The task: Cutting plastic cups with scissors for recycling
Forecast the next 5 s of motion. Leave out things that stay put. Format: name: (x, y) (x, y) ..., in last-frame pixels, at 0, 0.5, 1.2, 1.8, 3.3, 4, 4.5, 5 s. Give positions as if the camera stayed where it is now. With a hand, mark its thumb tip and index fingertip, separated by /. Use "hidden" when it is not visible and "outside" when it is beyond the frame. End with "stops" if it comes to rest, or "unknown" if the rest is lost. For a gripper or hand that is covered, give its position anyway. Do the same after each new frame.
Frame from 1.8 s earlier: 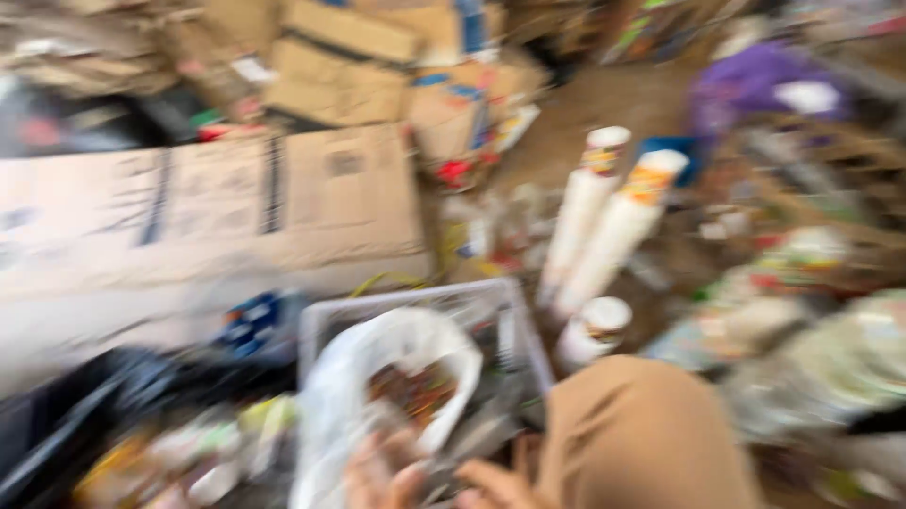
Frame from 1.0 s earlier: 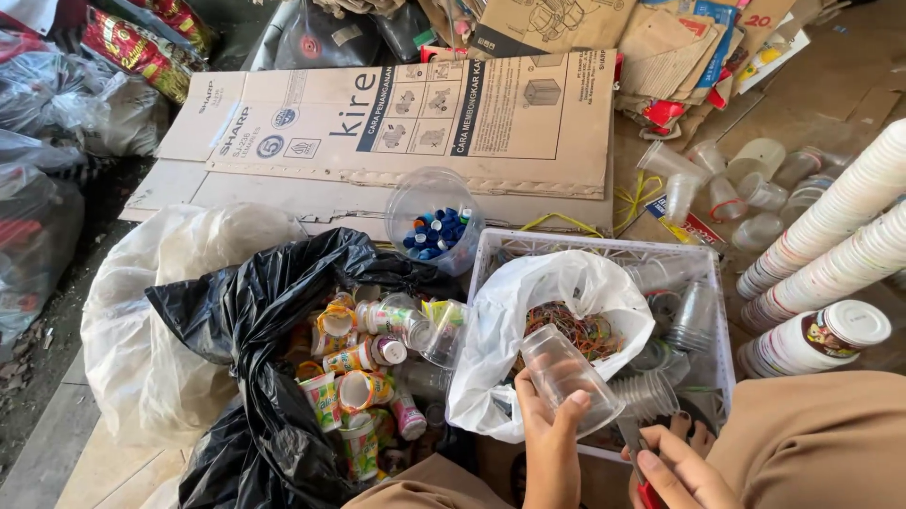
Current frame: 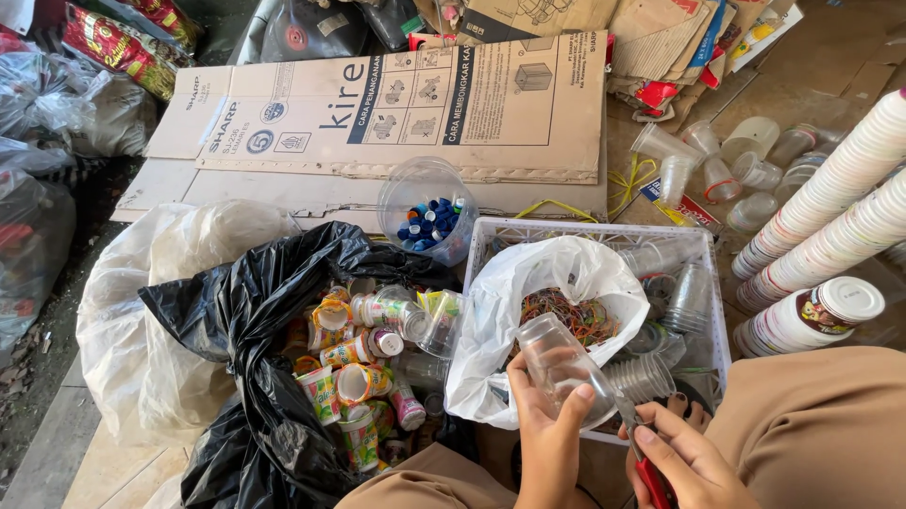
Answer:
clear plastic cup: (566, 370) (564, 373) (570, 378) (568, 371) (584, 363) (570, 359) (578, 364) (579, 367)
left hand: (585, 394)/(545, 347) (587, 392)/(541, 352) (600, 395)/(546, 360) (594, 387)/(549, 352) (584, 386)/(566, 346) (579, 379)/(546, 341) (589, 385)/(552, 344) (597, 388)/(557, 348)

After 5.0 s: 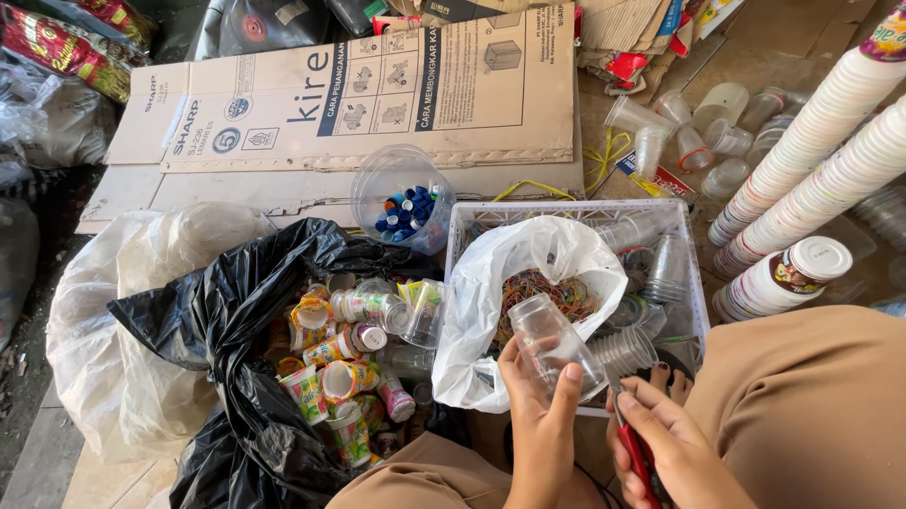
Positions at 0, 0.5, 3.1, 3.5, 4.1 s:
clear plastic cup: (555, 351) (554, 348) hidden (543, 344) (541, 366)
red-handled cutting tool: (633, 445) (638, 444) hidden hidden (625, 410)

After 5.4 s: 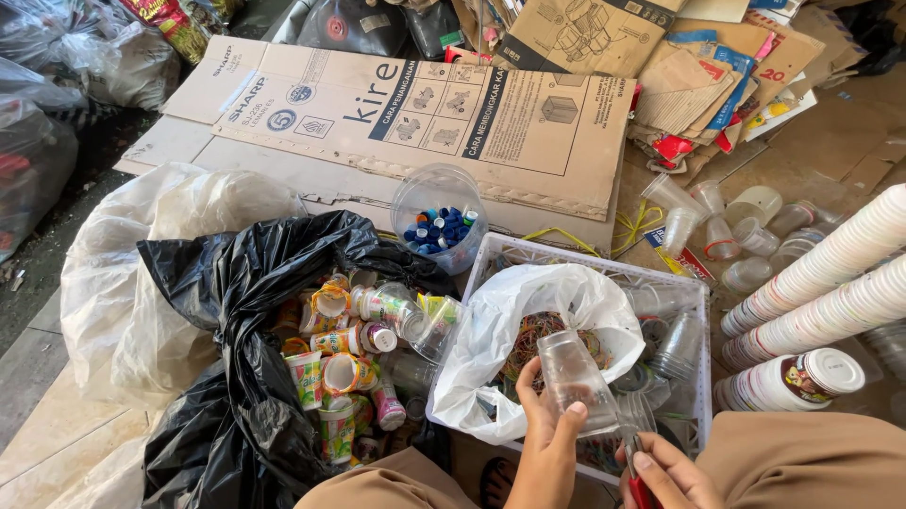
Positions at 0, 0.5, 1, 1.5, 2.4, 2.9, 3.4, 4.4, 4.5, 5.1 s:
clear plastic cup: (576, 385) (580, 382) (573, 380) (574, 385) (584, 378) (590, 377) (594, 382) (587, 370) (592, 374) (594, 379)
left hand: (575, 408)/(541, 359) (587, 406)/(550, 344) (585, 399)/(540, 341) (583, 406)/(541, 360) (581, 408)/(549, 352) (595, 407)/(549, 347) (581, 408)/(566, 355) (587, 396)/(551, 344) (591, 399)/(554, 345) (587, 400)/(572, 362)

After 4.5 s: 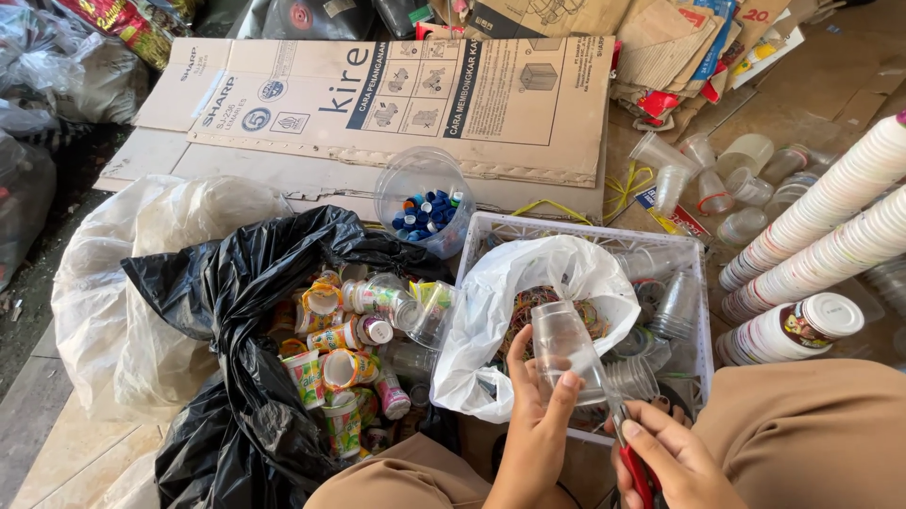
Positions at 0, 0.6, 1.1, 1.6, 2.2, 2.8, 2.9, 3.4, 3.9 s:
red-handled cutting tool: (628, 452) (638, 453) (630, 448) (634, 451) (617, 462) (608, 475) (608, 475) (612, 464) (616, 457)
left hand: (568, 379)/(530, 328) (566, 380)/(551, 343) (553, 372)/(532, 339) (563, 378)/(537, 334) (543, 369)/(538, 320) (542, 374)/(544, 333) (543, 375)/(542, 334) (550, 373)/(535, 329) (557, 373)/(532, 327)
right hand: (631, 431)/(605, 431) (638, 425)/(616, 426) (631, 428)/(611, 432) (635, 427)/(613, 430) (618, 444)/(595, 444) (609, 455)/(585, 457) (610, 453)/(588, 457) (613, 447)/(593, 451) (619, 434)/(596, 435)

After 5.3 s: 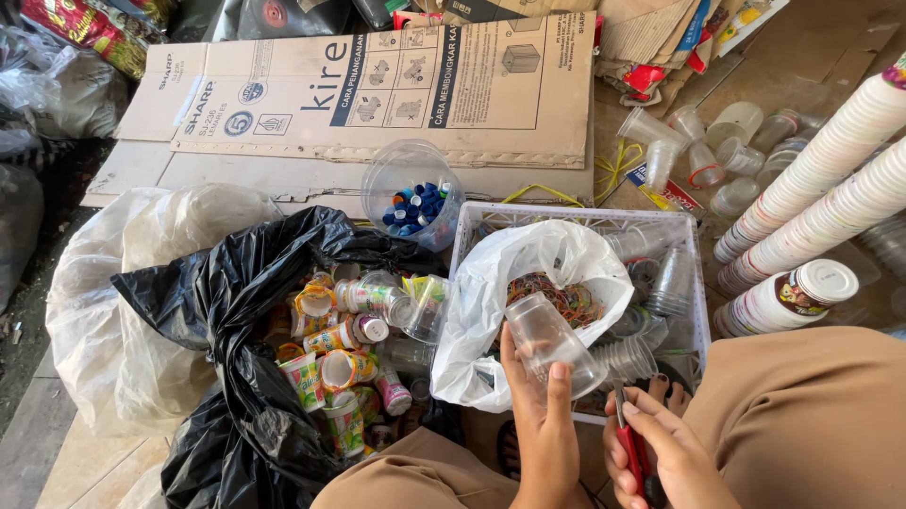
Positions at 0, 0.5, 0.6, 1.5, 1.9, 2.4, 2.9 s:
clear plastic cup: (552, 348) (555, 349) (554, 349) (550, 345) (559, 365) (493, 364) (392, 347)
red-handled cutting tool: (630, 444) (628, 444) (625, 441) (636, 434) (658, 432) (625, 437) (598, 312)
left hand: (561, 371)/(512, 327) (563, 371)/(519, 325) (562, 370)/(518, 325) (551, 365)/(514, 318) (568, 404)/(527, 324) (521, 389)/(446, 338) (415, 365)/(357, 334)
right hand: (631, 409)/(613, 411) (628, 411)/(609, 414) (627, 411)/(608, 414) (645, 392)/(612, 403) (627, 418)/(618, 413) (595, 425)/(590, 425) (558, 281)/(573, 275)

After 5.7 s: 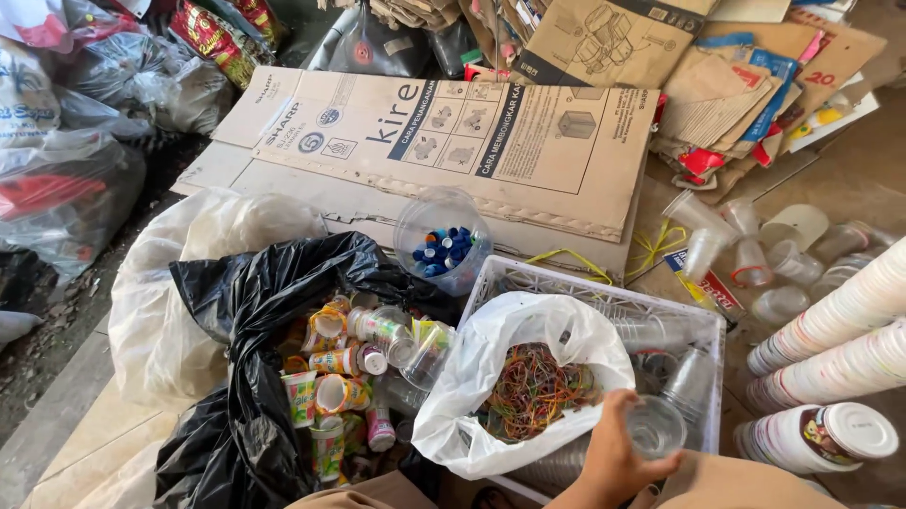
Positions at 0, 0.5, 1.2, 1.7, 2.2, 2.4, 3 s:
red-handled cutting tool: hidden hidden (736, 489) (764, 507) (706, 490) (689, 497) outside
clear plastic cup: (653, 428) (625, 489) (633, 428) (673, 417) (590, 414) (583, 431) (575, 484)
left hand: (677, 452)/(634, 392) (646, 495)/(559, 469) (589, 432)/(660, 430) (561, 430)/(568, 391) (585, 451)/(585, 385) (595, 477)/(550, 382) outside/(551, 413)

